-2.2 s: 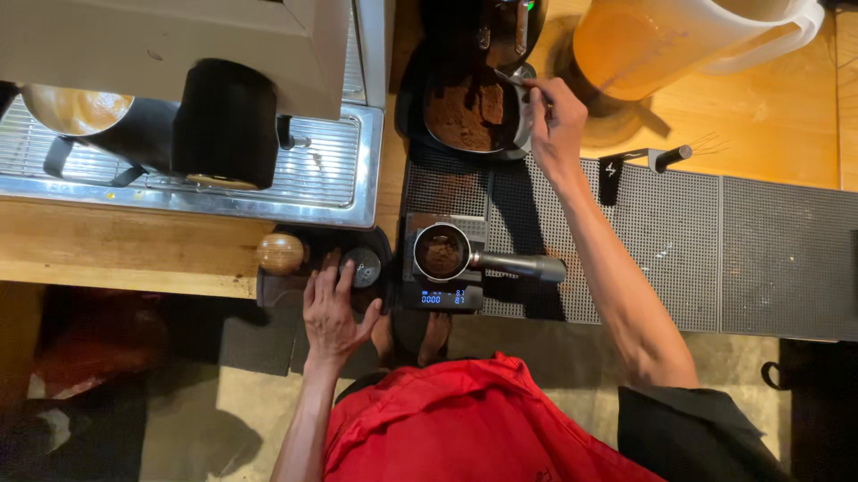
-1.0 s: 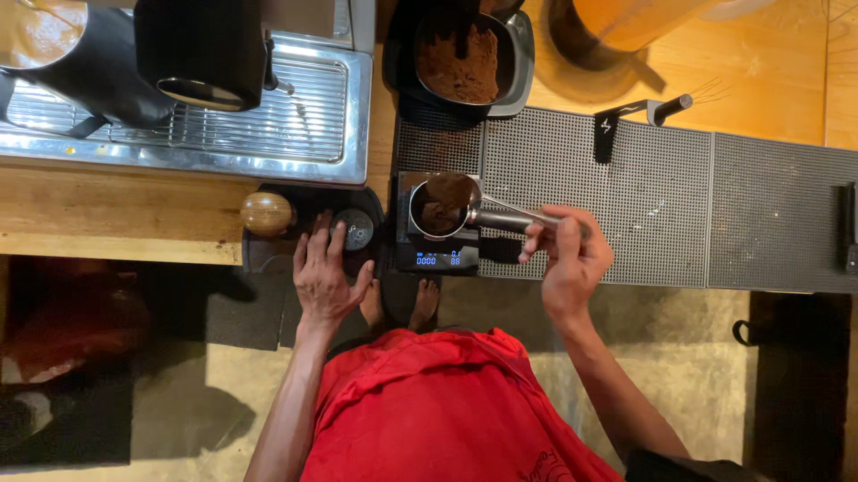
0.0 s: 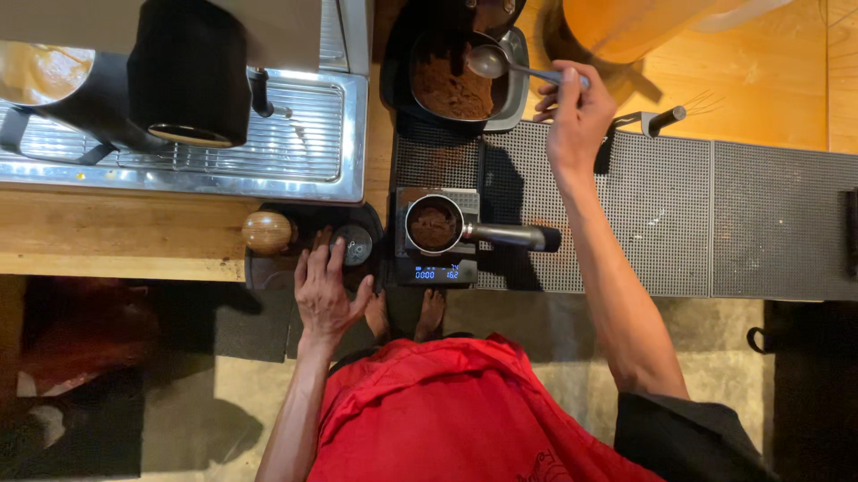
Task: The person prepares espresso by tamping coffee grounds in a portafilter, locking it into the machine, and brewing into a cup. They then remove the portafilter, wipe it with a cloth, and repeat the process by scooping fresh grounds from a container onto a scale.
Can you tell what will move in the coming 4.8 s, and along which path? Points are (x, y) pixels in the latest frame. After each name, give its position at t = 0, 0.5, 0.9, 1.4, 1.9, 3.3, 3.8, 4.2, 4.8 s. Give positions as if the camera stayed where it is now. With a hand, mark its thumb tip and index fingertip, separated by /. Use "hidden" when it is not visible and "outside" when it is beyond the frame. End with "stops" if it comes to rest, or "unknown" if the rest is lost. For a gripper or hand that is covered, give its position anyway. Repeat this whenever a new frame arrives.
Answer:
metal spoon: (520, 70) (512, 91) (512, 164) (487, 239) (537, 198) (499, 69) (506, 81) (519, 89) (483, 232)
right hand: (572, 78)/(552, 75) (571, 98)/(552, 95) (589, 176)/(566, 171) (541, 289)/(528, 268) (625, 225)/(603, 218) (539, 78)/(526, 74) (556, 89)/(540, 88) (568, 101)/(552, 96) (525, 275)/(514, 259)

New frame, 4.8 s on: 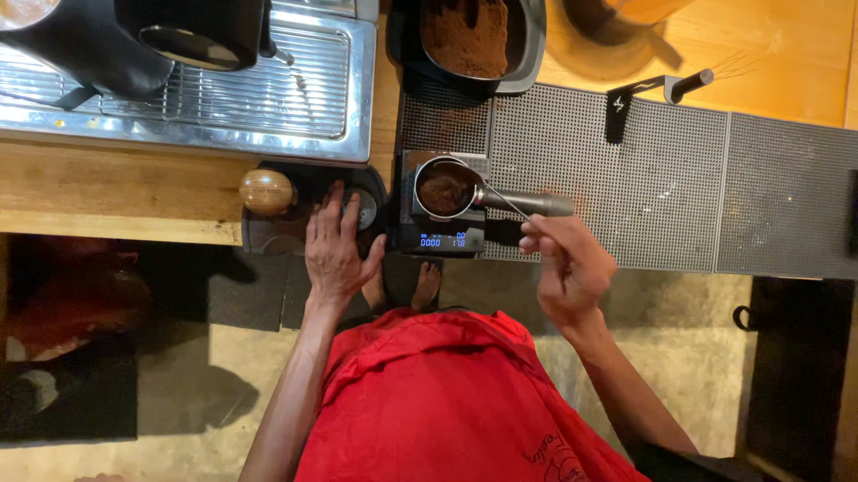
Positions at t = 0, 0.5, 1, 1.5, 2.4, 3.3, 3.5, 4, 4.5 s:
metal spoon: (501, 198) (508, 189) (590, 76) (533, 59) (539, 112) (557, 108) (547, 45) (535, 59) (534, 178)
right hand: (544, 243)/(533, 227) (563, 258)/(548, 236) (672, 118)/(644, 108) (584, 60)/(567, 58) (622, 134)/(597, 130) (637, 141)/(616, 132) (601, 62)/(585, 55) (594, 73)/(576, 67) (608, 214)/(589, 200)

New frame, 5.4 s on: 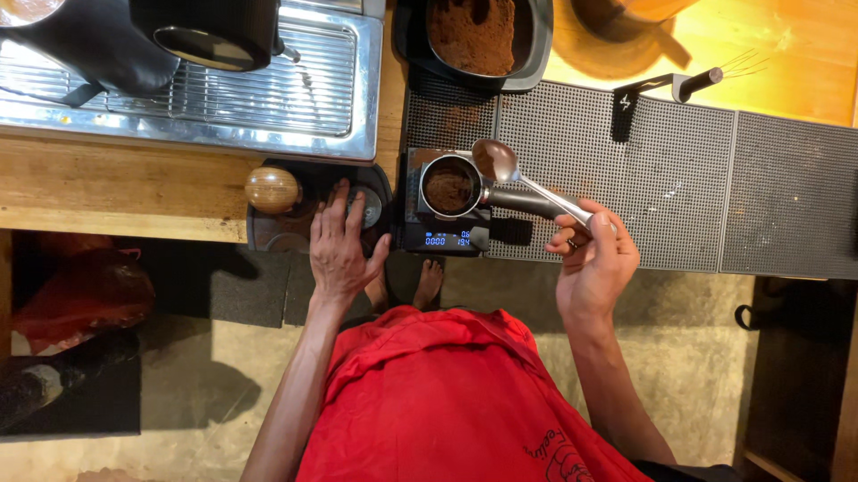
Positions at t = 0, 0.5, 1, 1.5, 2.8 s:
metal spoon: (536, 187) (505, 200) (537, 184) (555, 171) (512, 64)
left hand: (392, 242)/(364, 200) (390, 241)/(364, 201) (391, 241)/(364, 200) (390, 241)/(363, 201) (380, 294)/(374, 293)
right hand: (602, 222)/(586, 212) (573, 238)/(560, 226) (604, 219)/(589, 208) (630, 212)/(613, 196) (515, 242)/(523, 209)

